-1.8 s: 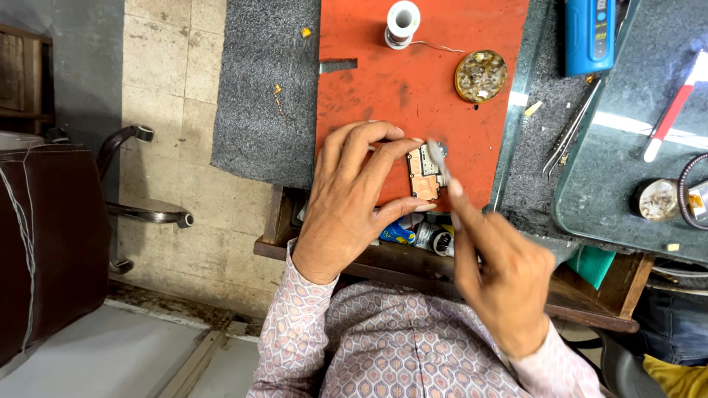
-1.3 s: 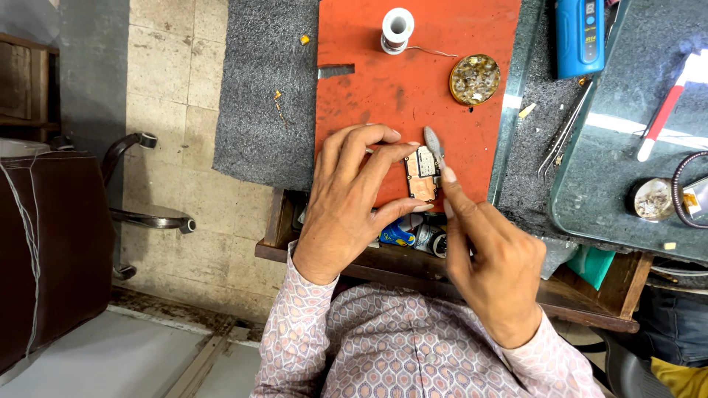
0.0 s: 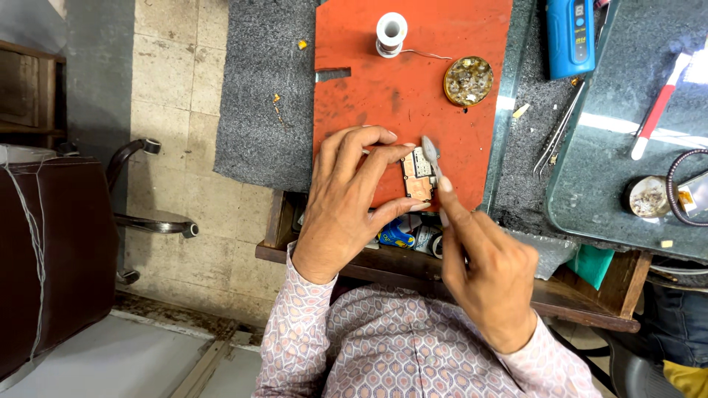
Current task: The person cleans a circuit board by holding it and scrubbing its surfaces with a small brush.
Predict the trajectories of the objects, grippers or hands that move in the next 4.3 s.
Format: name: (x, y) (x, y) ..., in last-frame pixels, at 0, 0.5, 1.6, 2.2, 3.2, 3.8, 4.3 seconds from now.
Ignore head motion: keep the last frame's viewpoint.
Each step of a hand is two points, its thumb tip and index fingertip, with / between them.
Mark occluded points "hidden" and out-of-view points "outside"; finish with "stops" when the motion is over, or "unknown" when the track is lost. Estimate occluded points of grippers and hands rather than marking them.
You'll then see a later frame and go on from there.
small circuit board: (417, 176) (417, 175) (423, 181) (424, 184) (424, 184) (427, 184) (433, 182)
small grey toothbrush: (439, 176) (456, 210) (444, 177) (456, 190) (446, 199) (454, 200) (435, 180)
left hand: (415, 205)/(406, 145) (420, 206)/(406, 145) (420, 199)/(407, 160) (420, 202)/(407, 162) (420, 202)/(408, 164) (421, 204)/(401, 160) (416, 199)/(399, 161)
right hand: (452, 224)/(443, 186) (465, 251)/(462, 214) (456, 222)/(451, 191) (465, 227)/(464, 194) (456, 237)/(455, 208) (463, 236)/(466, 204) (448, 225)/(443, 192)

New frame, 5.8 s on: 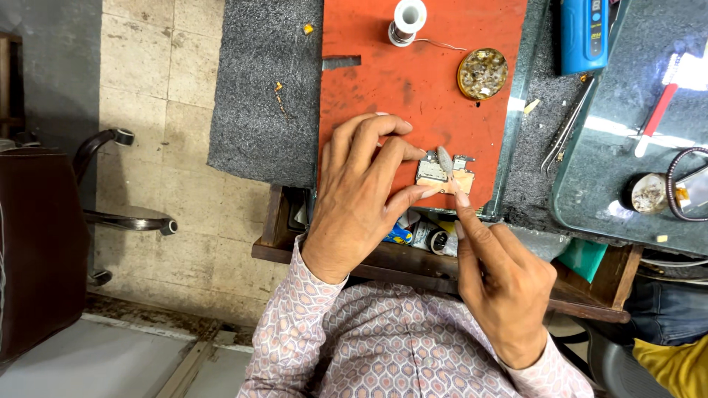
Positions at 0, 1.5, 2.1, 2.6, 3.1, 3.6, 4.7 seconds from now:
small grey toothbrush: (456, 188) (503, 197) (496, 204) (496, 202) (494, 198) (491, 200) (486, 198)
brown bottle: hidden outside (520, 51) (515, 57) (510, 56) (503, 54) (482, 60)
left hand: (430, 192)/(412, 156) (539, 11)/outside (492, 112)/(533, 119) (489, 111)/(531, 121) (492, 115)/(531, 126) (481, 105)/(535, 117) (474, 105)/(523, 118)
right hand: (465, 231)/(459, 194) (531, 229)/(499, 195) (530, 223)/(484, 196) (531, 225)/(481, 194) (535, 223)/(482, 192) (525, 224)/(480, 191) (520, 221)/(474, 190)

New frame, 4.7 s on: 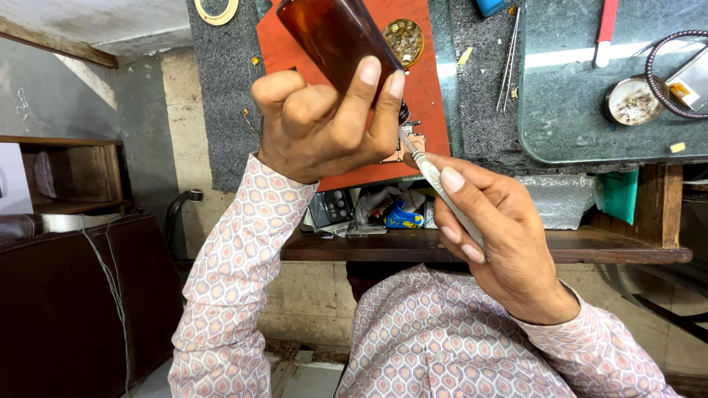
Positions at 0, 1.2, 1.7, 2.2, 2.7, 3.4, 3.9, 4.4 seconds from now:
small grey toothbrush: (423, 163) (464, 165) (443, 161) (409, 158) (402, 155) (416, 160) (402, 163) (404, 161)
right hand: (455, 176)/(416, 159) (491, 183)/(462, 166) (456, 190)/(459, 153) (426, 190)/(414, 158) (426, 187)/(410, 156) (435, 190)/(422, 161) (426, 190)/(415, 166) (426, 191)/(415, 166)

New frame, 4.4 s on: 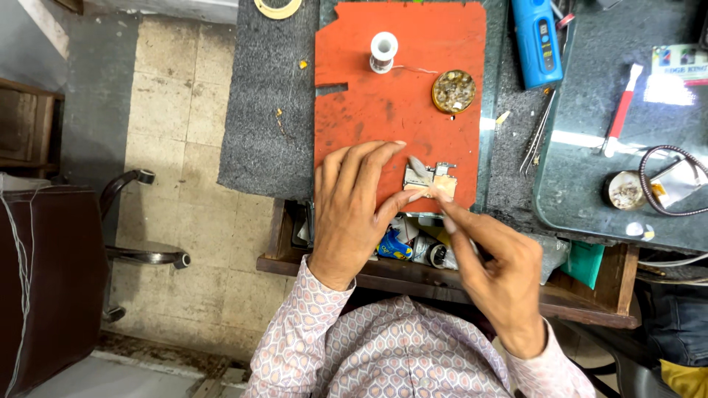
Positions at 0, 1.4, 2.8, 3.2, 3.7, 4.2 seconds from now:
small grey toothbrush: (438, 193) (438, 199) (445, 200) (435, 205) (434, 200) (432, 209)
left hand: (419, 194)/(397, 141) (421, 198)/(400, 140) (415, 196)/(409, 147) (414, 197)/(408, 149) (415, 199)/(407, 154) (413, 198)/(407, 158)
right hand: (454, 225)/(449, 200) (459, 230)/(456, 206) (454, 244)/(449, 208) (433, 245)/(436, 202) stops

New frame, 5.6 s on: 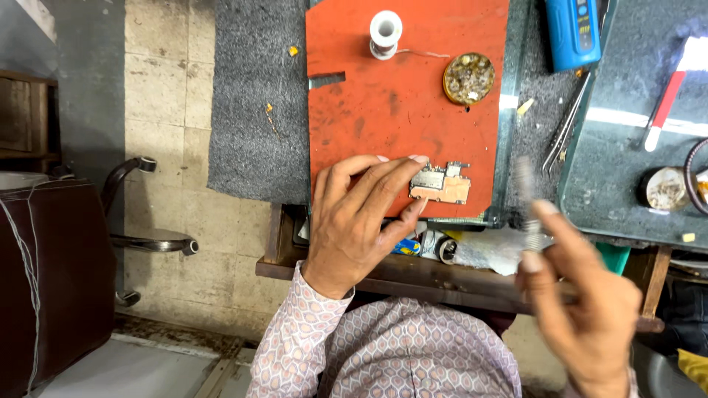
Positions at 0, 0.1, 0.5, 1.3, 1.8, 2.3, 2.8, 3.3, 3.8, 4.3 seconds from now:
small grey toothbrush: (531, 221) (548, 207) (507, 204) (467, 195) (457, 188) (479, 196) (461, 190) (556, 188) (487, 215) (463, 211)
left hand: (421, 202)/(418, 155) (421, 202)/(419, 153) (418, 198)/(422, 146) (414, 207)/(421, 148) (413, 208)/(418, 152) (412, 207)/(417, 152) (412, 207)/(415, 157) (416, 205)/(421, 153) (427, 204)/(417, 151) (425, 203)/(406, 168)
right hand: (522, 252)/(534, 206) (549, 236)/(561, 191) (536, 217)/(528, 197) (533, 215)/(487, 192) (516, 217)/(477, 196) (521, 213)/(487, 194) (515, 211)/(482, 191) (580, 212)/(573, 192) (506, 244)/(507, 212) (481, 249)/(473, 214)

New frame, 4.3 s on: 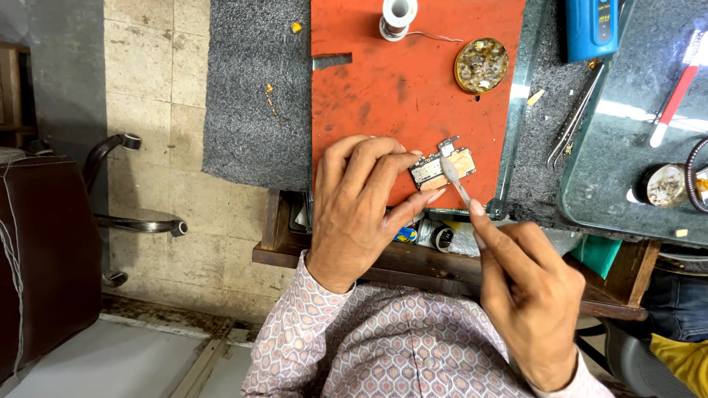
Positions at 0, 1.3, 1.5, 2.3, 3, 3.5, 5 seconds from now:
small grey toothbrush: (468, 201) (458, 204) (468, 194) (463, 209) (473, 213) (473, 170) (462, 203)
right hand: (484, 239)/(479, 204) (474, 241)/(469, 209) (487, 236)/(479, 201) (482, 246)/(479, 215) (492, 247)/(490, 218) (482, 216)/(479, 183) (475, 237)/(474, 206)

